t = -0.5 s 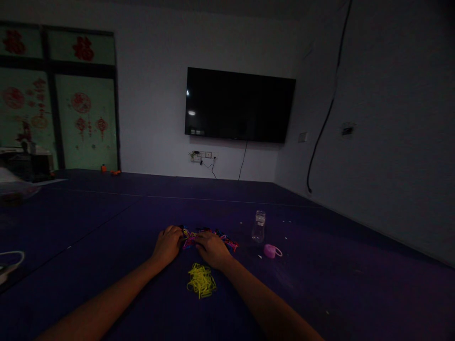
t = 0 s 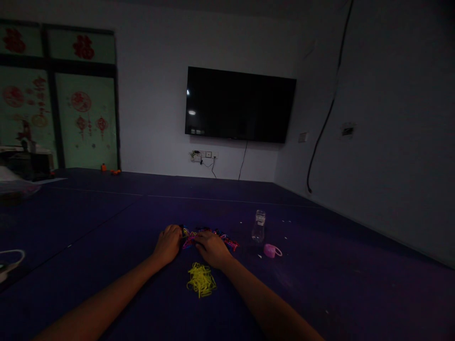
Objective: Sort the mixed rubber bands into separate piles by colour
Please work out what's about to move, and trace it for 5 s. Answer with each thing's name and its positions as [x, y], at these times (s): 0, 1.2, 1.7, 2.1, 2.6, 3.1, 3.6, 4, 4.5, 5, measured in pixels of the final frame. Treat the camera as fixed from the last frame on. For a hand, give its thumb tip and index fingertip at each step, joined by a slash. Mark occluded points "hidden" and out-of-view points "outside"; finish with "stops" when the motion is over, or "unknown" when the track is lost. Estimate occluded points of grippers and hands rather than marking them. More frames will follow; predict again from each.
left hand: [177, 236]/[182, 239] [182, 236]/[189, 234] [178, 237]/[184, 235] [182, 239]/[188, 238] [179, 237]/[183, 240] [181, 239]/[190, 236] [181, 233]/[190, 228] [182, 238]/[191, 225] [183, 239]/[194, 225] [177, 236]/[187, 224]
right hand: [197, 246]/[192, 243] [188, 260]/[187, 244] [199, 244]/[193, 241] stops

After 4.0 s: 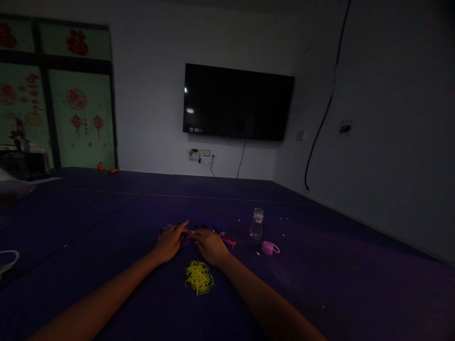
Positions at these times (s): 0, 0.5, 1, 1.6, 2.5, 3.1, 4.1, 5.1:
single yellow rubber band: hidden hidden hidden hidden hidden [182, 228] [193, 233] hidden
left hand: [180, 236]/[189, 223] [182, 237]/[192, 223] [175, 235]/[185, 223] [180, 238]/[186, 239] [179, 238]/[187, 240] [179, 233]/[185, 233] [189, 239]/[196, 239] [176, 226]/[180, 228]

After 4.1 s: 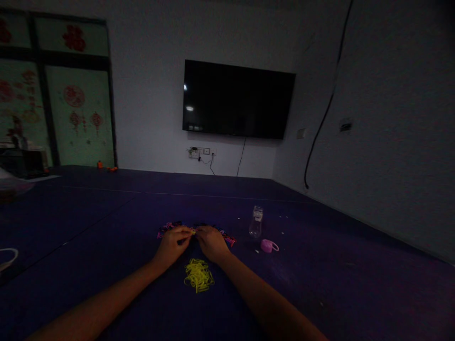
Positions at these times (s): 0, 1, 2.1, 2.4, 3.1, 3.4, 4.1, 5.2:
single yellow rubber band: [193, 231] hidden hidden [170, 221] [170, 222] [199, 261] hidden hidden
left hand: [189, 237]/[196, 237] [176, 224]/[179, 226] [168, 222]/[173, 223] [169, 225]/[171, 225] [171, 224]/[172, 225] [199, 261]/[198, 262] [189, 241]/[196, 234] [187, 241]/[191, 240]

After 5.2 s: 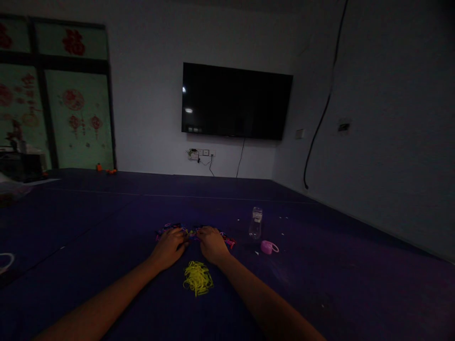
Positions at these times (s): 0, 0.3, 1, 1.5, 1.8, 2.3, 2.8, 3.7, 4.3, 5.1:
left hand: [187, 244]/[191, 242] [177, 240]/[186, 237] [184, 243]/[188, 245] [183, 243]/[194, 238] [186, 244]/[192, 239] [189, 247]/[196, 245] [184, 241]/[186, 241] [184, 244]/[194, 241] [185, 242]/[191, 235] [184, 239]/[192, 236]
right hand: [202, 243]/[195, 240] [203, 244]/[197, 241] [203, 242]/[195, 237] [201, 242]/[193, 238] [204, 239]/[200, 232] [199, 244]/[193, 240] [199, 244]/[193, 241] [201, 245]/[192, 229] stops

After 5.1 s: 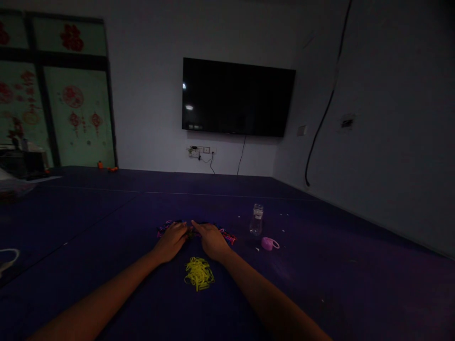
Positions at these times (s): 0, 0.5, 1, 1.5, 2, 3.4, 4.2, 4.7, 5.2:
pile of mixed-colour rubber bands: [192, 228] [192, 228] [192, 228] [192, 228] [192, 228] [192, 228] [195, 229] [196, 229] [201, 229]
single yellow rubber band: [191, 234] [193, 243] [197, 254] hidden hidden hidden hidden hidden hidden
right hand: [203, 239]/[191, 224] [203, 240]/[197, 239] [201, 242]/[191, 245] [203, 239]/[196, 243] [204, 237]/[200, 239] [203, 233]/[203, 234] [219, 227]/[221, 217] [217, 218]/[213, 213] [208, 211]/[202, 211]

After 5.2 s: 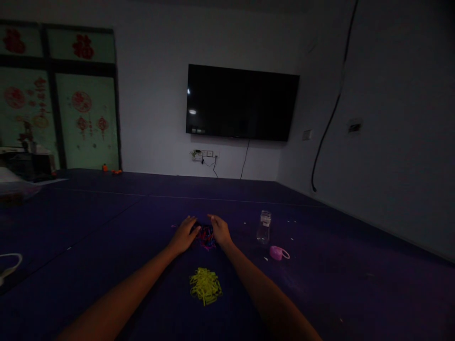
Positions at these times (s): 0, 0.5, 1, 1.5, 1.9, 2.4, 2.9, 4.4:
pile of yellow rubber bands: [205, 285] [205, 285] [205, 285] [212, 295] hidden hidden hidden hidden
left hand: [198, 228]/[196, 220] [187, 223]/[191, 231] [190, 251]/[194, 252] [227, 315]/[233, 274] [216, 293]/[230, 288] [219, 284]/[221, 268] [168, 288]/[179, 280] [167, 296]/[169, 262]
right hand: [213, 216]/[206, 216] [227, 255]/[218, 251] [223, 261]/[212, 255] [229, 262]/[218, 251] [227, 257]/[218, 252] [226, 258]/[217, 252] [225, 259]/[217, 252] [224, 260]/[215, 256]

